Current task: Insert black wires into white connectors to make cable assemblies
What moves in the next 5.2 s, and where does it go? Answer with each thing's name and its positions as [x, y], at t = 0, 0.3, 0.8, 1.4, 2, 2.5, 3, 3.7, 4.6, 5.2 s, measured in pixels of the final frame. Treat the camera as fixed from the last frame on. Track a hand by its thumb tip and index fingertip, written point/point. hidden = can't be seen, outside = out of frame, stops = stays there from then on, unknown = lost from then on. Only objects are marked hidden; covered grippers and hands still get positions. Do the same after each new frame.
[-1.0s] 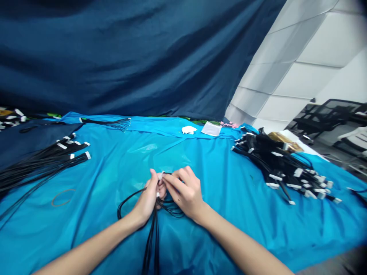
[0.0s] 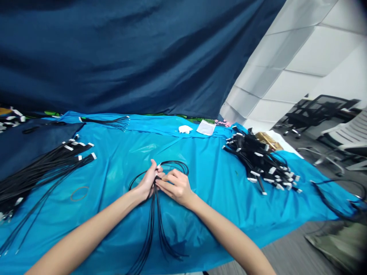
black wire bundle with white connectors: [156, 183] [154, 187] [154, 185] [154, 183] [150, 181] [150, 182] [150, 182] [151, 184] [146, 180] [146, 183]
right hand: [159, 186]/[156, 183] [158, 190]/[157, 190] [160, 181]/[158, 180] [185, 136]/[182, 132] [157, 170]/[157, 172] [157, 171]/[158, 175] [157, 171]/[158, 176] [155, 172]/[156, 177] [153, 181]/[149, 178] [150, 183]/[147, 179]

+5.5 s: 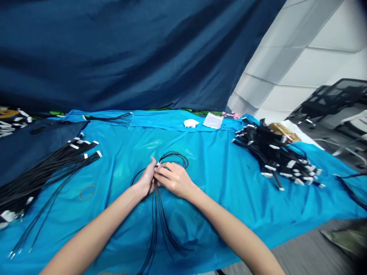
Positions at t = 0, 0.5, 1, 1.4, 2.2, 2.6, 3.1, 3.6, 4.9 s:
left hand: [156, 159]/[160, 168] [159, 157]/[162, 170] [162, 155]/[160, 167] [162, 153]/[160, 162] [163, 157]/[161, 166] [161, 157]/[161, 166] [160, 158]/[160, 166] [159, 151]/[159, 162] [150, 151]/[156, 163]
right hand: [156, 178]/[155, 176] [155, 179]/[156, 177] [159, 177]/[156, 175] [158, 179]/[155, 177] [160, 179]/[156, 178] [159, 179]/[156, 179] [158, 177]/[154, 175] [157, 176]/[156, 176] [173, 158]/[170, 157]

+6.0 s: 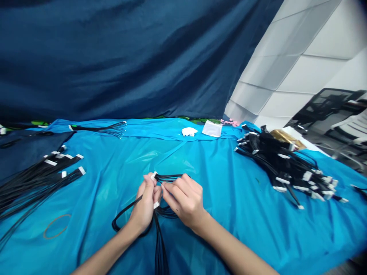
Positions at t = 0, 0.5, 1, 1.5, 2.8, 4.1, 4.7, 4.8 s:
black wire bundle with white connectors: [156, 209] [156, 209] [155, 206] [157, 207] [149, 206] [149, 200] [154, 208] [155, 210]
left hand: [147, 175]/[156, 188] [148, 175]/[157, 189] [153, 174]/[159, 187] [156, 174]/[160, 191] [155, 170]/[158, 183] [157, 178]/[156, 189] [139, 173]/[150, 187] [140, 175]/[151, 186]
right hand: [164, 188]/[165, 189] [164, 189]/[163, 187] [164, 189]/[163, 187] [164, 189]/[162, 188] [153, 212]/[152, 212] [206, 153]/[203, 146] [165, 188]/[163, 190] [164, 188]/[163, 191]

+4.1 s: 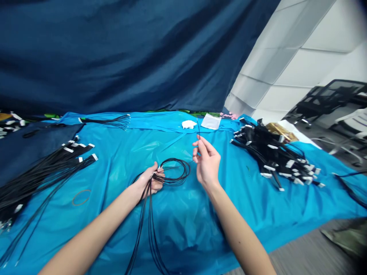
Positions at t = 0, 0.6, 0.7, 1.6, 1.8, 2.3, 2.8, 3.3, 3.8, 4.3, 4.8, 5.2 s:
black wire bundle with white connectors: [153, 179] [156, 183] [157, 185] [157, 186] [157, 185] [158, 186] [160, 188] [155, 181] [149, 177] [160, 187] stops
left hand: [158, 163]/[158, 172] [144, 157]/[153, 169] [145, 158]/[154, 168] [145, 162]/[154, 169] [147, 163]/[155, 170] [151, 163]/[158, 170] [154, 163]/[160, 171] [149, 153]/[157, 165] [146, 151]/[152, 164] [153, 160]/[160, 171] [158, 169]/[163, 173] [159, 168]/[161, 173]
right hand: [200, 141]/[197, 136] [165, 168]/[164, 170] [164, 168]/[163, 171] [163, 170]/[161, 176] [163, 170]/[161, 175] [164, 171]/[160, 172] [166, 168]/[164, 170] [167, 164]/[164, 156] [159, 179]/[153, 175] [164, 168]/[162, 167] stops

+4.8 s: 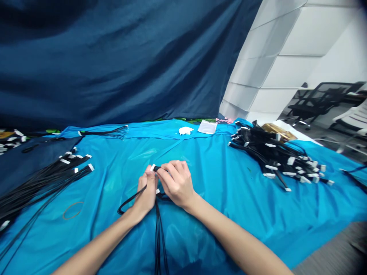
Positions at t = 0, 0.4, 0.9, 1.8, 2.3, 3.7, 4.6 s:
black wire bundle with white connectors: [157, 195] [158, 194] [156, 193] [159, 197] [147, 185] [151, 189] [152, 195]
left hand: [152, 172]/[159, 179] [153, 172]/[157, 178] [155, 170]/[154, 177] [157, 178]/[159, 182] [137, 156]/[147, 169] [141, 160]/[152, 173] [138, 164]/[150, 178]
right hand: [159, 174]/[158, 173] [158, 173]/[158, 173] [158, 172]/[160, 173] [160, 175]/[157, 176] [155, 184]/[149, 181] [184, 149]/[180, 144] [160, 177]/[158, 177]

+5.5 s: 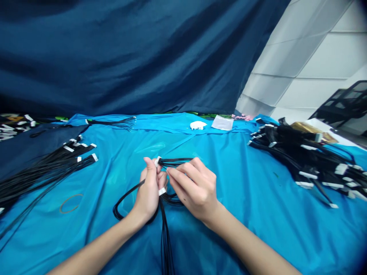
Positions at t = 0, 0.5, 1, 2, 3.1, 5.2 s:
black wire bundle with white connectors: [162, 196] [164, 200] [154, 184] [153, 188] [156, 188] [160, 194]
left hand: [148, 157]/[160, 174] [158, 160]/[165, 180] [146, 148]/[155, 165] [152, 152]/[158, 169] [155, 154]/[160, 170] [170, 163]/[170, 176]
right hand: [171, 174]/[169, 177] [169, 176]/[167, 173] [167, 180]/[159, 174] [157, 191]/[153, 187] [161, 189]/[158, 187] [165, 175]/[163, 172]

